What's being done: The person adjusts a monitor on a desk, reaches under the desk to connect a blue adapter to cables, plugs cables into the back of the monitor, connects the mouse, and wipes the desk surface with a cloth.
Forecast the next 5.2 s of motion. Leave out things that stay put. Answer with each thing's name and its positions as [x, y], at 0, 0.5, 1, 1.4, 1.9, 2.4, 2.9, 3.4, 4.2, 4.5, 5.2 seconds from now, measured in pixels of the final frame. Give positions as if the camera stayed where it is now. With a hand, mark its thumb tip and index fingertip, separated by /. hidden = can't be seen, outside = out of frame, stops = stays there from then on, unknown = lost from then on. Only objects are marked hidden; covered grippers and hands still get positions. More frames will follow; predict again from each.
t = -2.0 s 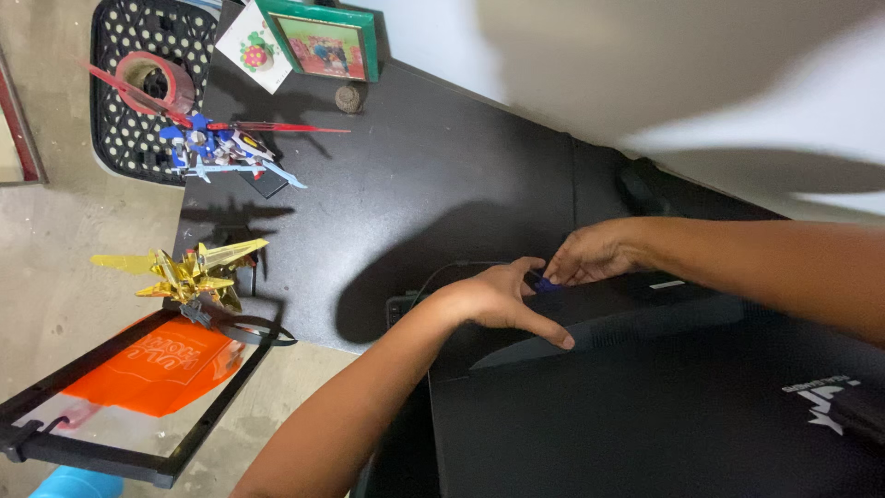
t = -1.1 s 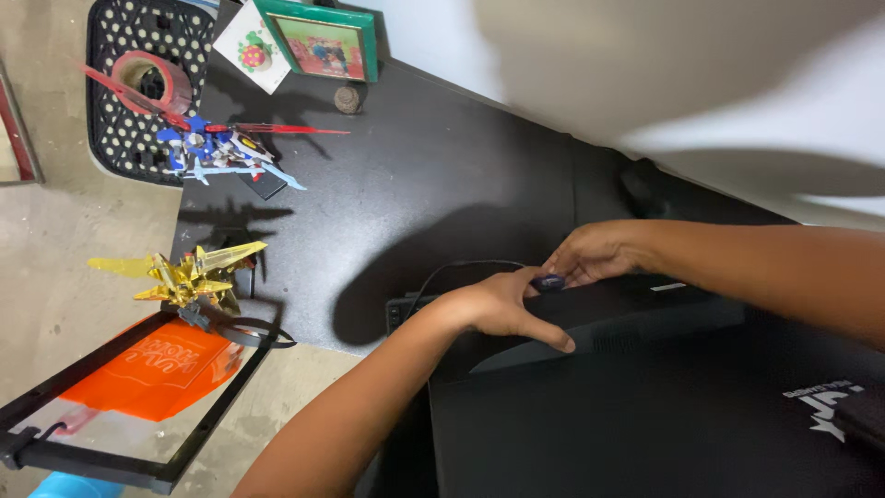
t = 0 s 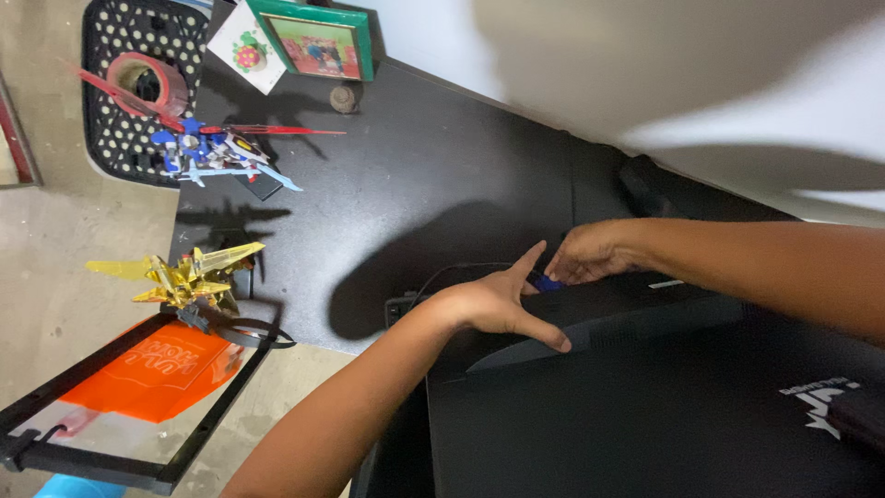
black computer monitor: [678, 387] [677, 394] [674, 394] [715, 476] stops
cable with blue VGA plug: [546, 284] [541, 287] [545, 286] [546, 285] hidden hidden hidden hidden [525, 241] [515, 230] hidden
black clip-on webcam: [860, 415] [860, 415] [860, 415] [860, 415] [860, 415] [860, 415] [860, 415] [860, 415] [665, 203] [606, 193] [492, 174]
left hand: [557, 351]/[533, 248] [557, 352]/[528, 251] [556, 352]/[530, 252] [543, 286]/[531, 255] [556, 284]/[550, 285] [557, 286]/[556, 288] [565, 269]/[560, 272] [556, 262]/[547, 267] [546, 246]/[545, 246] [537, 230]/[532, 224] [547, 263]/[555, 272]
right hand: [556, 274]/[549, 278] [556, 281]/[549, 284] [554, 281]/[546, 284] [558, 283]/[546, 285] [569, 276]/[558, 271] [600, 387]/[575, 318] outside/[752, 450] outside [680, 243]/[679, 186] [573, 235]/[582, 214] [710, 279]/[721, 221]

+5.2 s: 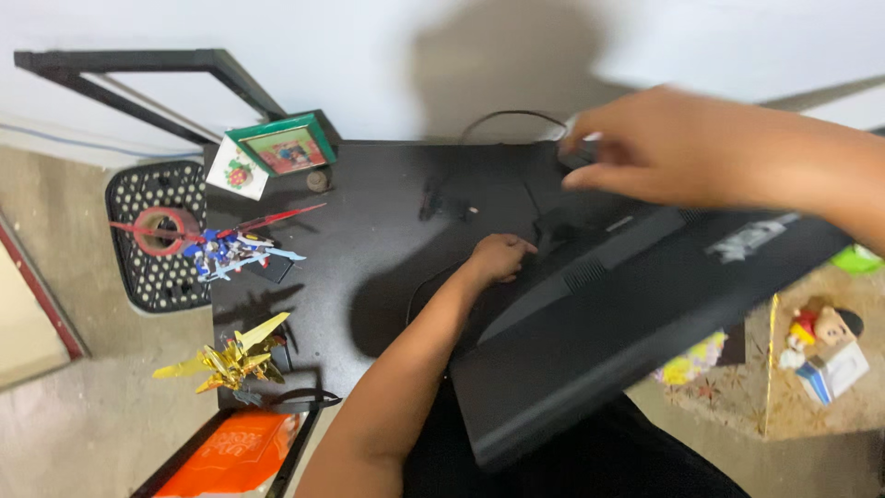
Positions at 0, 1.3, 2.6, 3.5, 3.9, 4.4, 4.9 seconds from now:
black computer monitor: [657, 277] [753, 413] [700, 377] [656, 335] [647, 318] [642, 309] [634, 302]
cable with blue VGA plug: hidden hidden [600, 271] [574, 261] [568, 259] [556, 249] [551, 255]
left hand: [521, 245]/[532, 252] [632, 298]/[561, 276] [650, 302]/[611, 282] [614, 288]/[587, 270] [606, 283]/[583, 267] [590, 273]/[574, 257] [547, 249]/[544, 231]
right hand: [585, 187]/[585, 150] [783, 489]/outside [682, 449]/[701, 459] [610, 406]/[628, 410] [595, 393]/[611, 394] [597, 391]/[610, 391] [622, 398]/[619, 396]

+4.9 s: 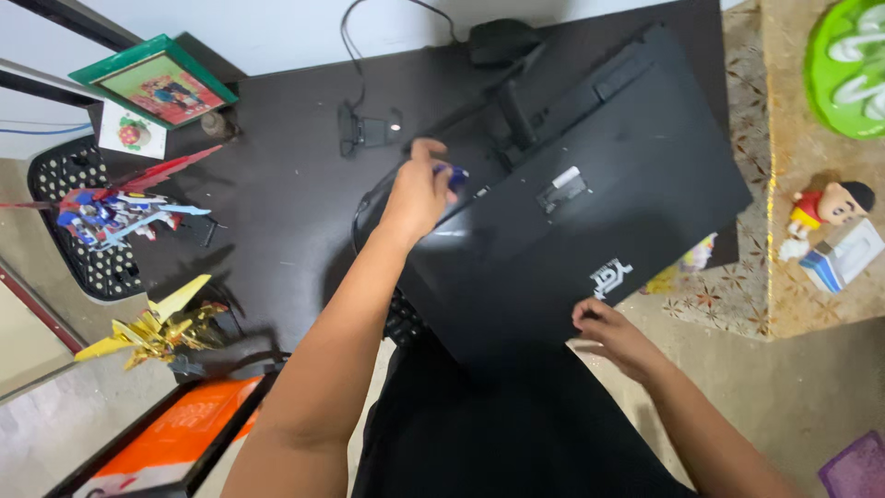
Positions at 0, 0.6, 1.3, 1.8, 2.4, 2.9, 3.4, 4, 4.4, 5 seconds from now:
black computer monitor: [574, 214] [575, 188] [569, 187] [565, 192] [565, 192] [567, 193] [571, 196] [569, 193] [573, 194] [567, 201]
cable with blue VGA plug: [455, 177] [466, 181] [472, 183] [467, 185] [468, 185] [469, 183] stops
left hand: [446, 170]/[442, 150] [466, 168]/[462, 166] [450, 191]/[478, 170] [448, 182]/[480, 176] [453, 179]/[484, 177] [468, 167]/[470, 163] [479, 175]/[475, 168] [461, 172]/[465, 163] [461, 178]/[468, 169] [462, 172]/[463, 162]
right hand: [575, 322]/[575, 321] [531, 228]/[550, 207] [515, 232]/[531, 195] [512, 231]/[529, 193] [512, 234]/[529, 194] [511, 237]/[527, 196] [506, 238]/[519, 201] [504, 236]/[520, 201] [507, 235]/[520, 204] [507, 191]/[505, 181]

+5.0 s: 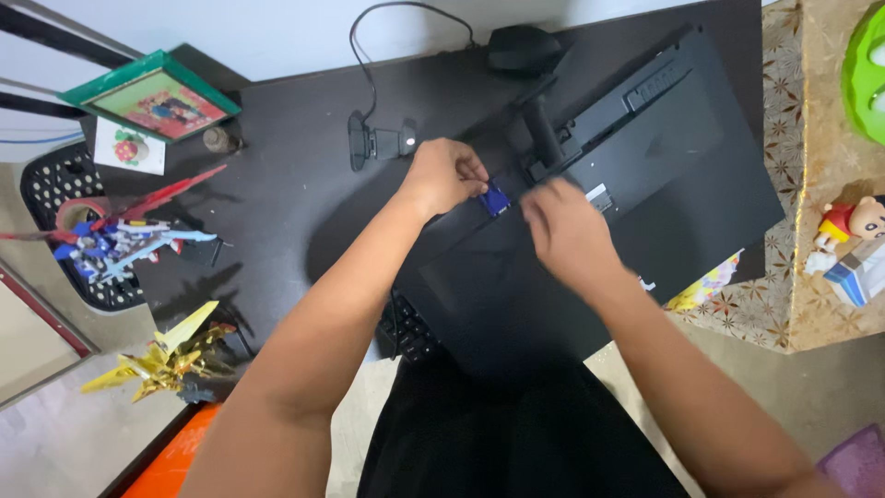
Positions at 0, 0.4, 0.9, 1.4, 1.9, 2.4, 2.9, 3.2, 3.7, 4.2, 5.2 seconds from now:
left hand: [479, 189]/[480, 177] [478, 187]/[475, 166] [481, 189]/[473, 168] [481, 186]/[471, 162] [481, 186]/[471, 162] [480, 185]/[470, 163] [480, 185]/[471, 165] [478, 183]/[469, 161] stops
right hand: [529, 214]/[527, 203] [497, 178]/[492, 172] [492, 169]/[493, 171] [496, 173]/[485, 173] [497, 173]/[500, 179] [500, 170]/[496, 174] [485, 167]/[488, 165] [495, 169]/[496, 176] [490, 167]/[493, 168] stops

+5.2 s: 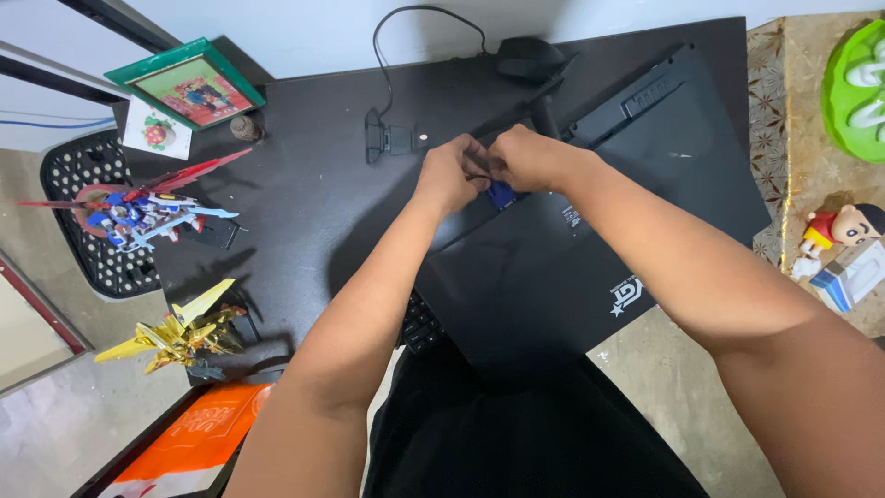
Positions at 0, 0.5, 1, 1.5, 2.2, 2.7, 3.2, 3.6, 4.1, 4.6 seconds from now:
left hand: [486, 186]/[483, 157] [487, 186]/[485, 160] [499, 178]/[486, 175] [492, 183]/[497, 177] [484, 179]/[496, 166] [492, 179]/[484, 177] [495, 173]/[483, 168] [492, 182]/[503, 180] [498, 183]/[497, 180] [497, 179]/[481, 167]
right hand: [502, 171]/[499, 173] [502, 175]/[504, 178] [518, 172]/[515, 173] [523, 211]/[524, 195] stops

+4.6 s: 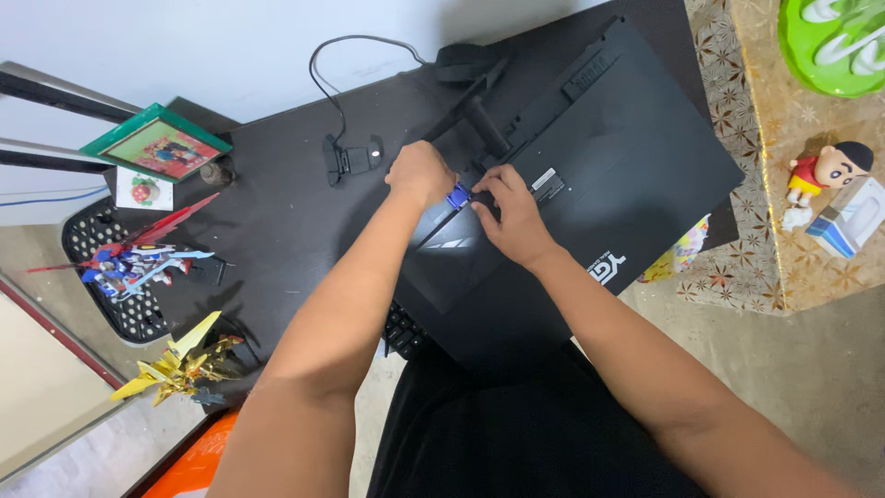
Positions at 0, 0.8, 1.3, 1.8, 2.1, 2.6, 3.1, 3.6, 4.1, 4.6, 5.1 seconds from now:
left hand: [456, 179]/[441, 171] [456, 182]/[445, 178] [453, 181]/[449, 177] [428, 190]/[423, 196] [445, 188]/[439, 193] [440, 194]/[439, 187] [444, 190]/[441, 192] [442, 191]/[439, 195] [446, 193]/[442, 195] [445, 196]/[444, 195] [438, 195]/[440, 188]
right hand: [474, 207]/[476, 190] [474, 209]/[475, 192] [473, 210]/[474, 192] [475, 208]/[474, 190] [474, 208]/[474, 190] [473, 208]/[475, 191] [471, 209]/[473, 191] [472, 209]/[474, 192] [474, 210]/[475, 193] [474, 206]/[474, 193] [448, 182]/[455, 177]

